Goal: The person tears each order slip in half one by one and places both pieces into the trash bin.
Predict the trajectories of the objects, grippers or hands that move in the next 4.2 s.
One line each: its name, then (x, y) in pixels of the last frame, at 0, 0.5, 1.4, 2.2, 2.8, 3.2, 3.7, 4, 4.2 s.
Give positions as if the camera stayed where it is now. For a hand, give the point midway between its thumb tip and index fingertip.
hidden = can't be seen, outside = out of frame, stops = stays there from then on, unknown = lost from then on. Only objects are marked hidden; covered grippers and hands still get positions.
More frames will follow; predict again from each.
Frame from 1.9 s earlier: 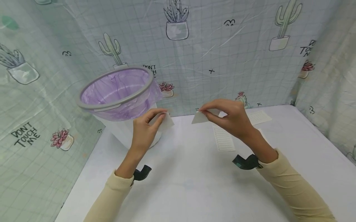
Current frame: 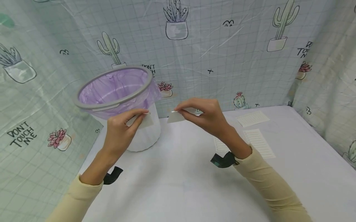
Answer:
torn half of a white paper slip: (145, 120) (141, 116) (136, 107) (119, 100) (113, 94) (110, 89) (113, 84) (113, 81) (112, 80)
torn half of a white paper slip: (178, 117) (170, 112) (153, 100) (144, 93) (139, 91) (137, 87) (136, 84) (135, 83) (135, 81)
left hand: (145, 114) (141, 108) (137, 101) (120, 91) (114, 83) (109, 77) (112, 69) (113, 67) (112, 66)
right hand: (178, 112) (168, 107) (149, 95) (139, 88) (133, 84) (130, 80) (128, 77) (126, 76) (127, 74)

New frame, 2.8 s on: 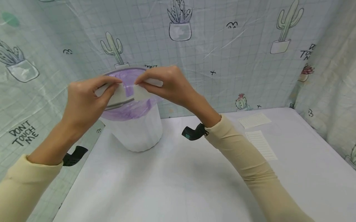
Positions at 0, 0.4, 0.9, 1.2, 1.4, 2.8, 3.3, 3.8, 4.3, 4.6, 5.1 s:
torn half of a white paper slip: (117, 94) (114, 89) (117, 84) (117, 81) (116, 80) (112, 74) (111, 76) hidden hidden hidden hidden
torn half of a white paper slip: (143, 92) (141, 88) (140, 85) (139, 83) (140, 82) (137, 67) (133, 71) hidden hidden hidden hidden
left hand: (118, 84) (114, 77) (117, 69) (117, 67) (116, 66) (113, 61) (112, 63) (114, 64) (123, 70) (132, 73) (143, 88)
right hand: (137, 85) (135, 81) (132, 78) (130, 77) (131, 75) (127, 62) (121, 65) (122, 65) (136, 69) (143, 76) (161, 91)

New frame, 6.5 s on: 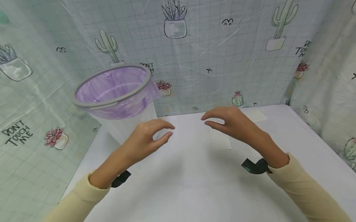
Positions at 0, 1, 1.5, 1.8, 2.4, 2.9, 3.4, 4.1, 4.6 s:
left hand: (172, 133) (190, 135) (202, 138) (202, 138) (203, 138) (208, 135) (210, 133) (211, 136) (208, 141)
right hand: (204, 124) (224, 130) (225, 135) (225, 136) (226, 137) (224, 137) (224, 139) (217, 144) (220, 145)

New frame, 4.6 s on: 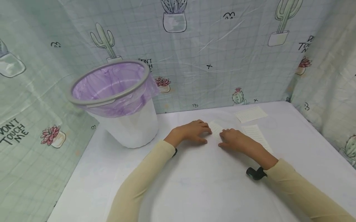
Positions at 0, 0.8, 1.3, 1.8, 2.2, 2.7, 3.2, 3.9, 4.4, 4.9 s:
white lined order slip: (217, 132) (218, 133) (216, 135) (216, 135) (216, 135) (217, 135) (216, 135) (213, 135) (210, 136) (209, 135)
left hand: (208, 139) (212, 138) (207, 140) (210, 141) (211, 144) (212, 140) (213, 136) (210, 132) (207, 133) (206, 130)
right hand: (220, 143) (222, 142) (220, 142) (222, 142) (221, 140) (220, 137) (217, 135) (215, 133) (212, 135) (210, 130)

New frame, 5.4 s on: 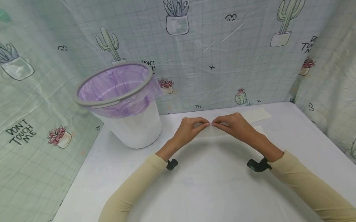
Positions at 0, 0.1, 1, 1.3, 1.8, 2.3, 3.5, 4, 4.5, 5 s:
white lined order slip: (211, 130) (211, 130) (210, 128) (210, 127) (210, 125) (218, 125) (215, 122) (211, 122) (207, 122) (205, 123)
torn half of a white lined order slip: hidden hidden hidden hidden hidden (193, 123) (182, 126) (182, 127) (180, 127) (180, 129)
left hand: (209, 125) (209, 125) (206, 120) (205, 119) (202, 119) (195, 115) (184, 118) (184, 119) (182, 119) (182, 122)
right hand: (213, 126) (213, 126) (215, 124) (218, 122) (217, 121) (217, 121) (215, 117) (211, 117) (208, 117) (206, 118)

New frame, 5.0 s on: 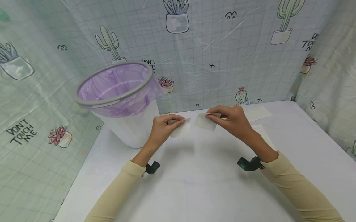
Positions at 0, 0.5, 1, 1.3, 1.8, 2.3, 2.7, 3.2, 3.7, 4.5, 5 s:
white lined order slip: (205, 122) (204, 122) (200, 123) (199, 124) (194, 126) (190, 126) (190, 126) (187, 125) (184, 124) (180, 121) (176, 120)
torn half of a white lined order slip: (180, 128) (178, 126) (173, 125) (171, 126) (167, 125) (163, 125) (160, 123) (155, 123) (148, 120) (141, 116) (138, 114)
left hand: (183, 121) (180, 119) (174, 118) (172, 119) (168, 119) (163, 118) (160, 116) (155, 115) (148, 112) (140, 108) (138, 105)
right hand: (207, 117) (205, 117) (201, 118) (199, 119) (194, 121) (191, 121) (190, 121) (188, 120) (184, 119) (179, 115) (175, 115)

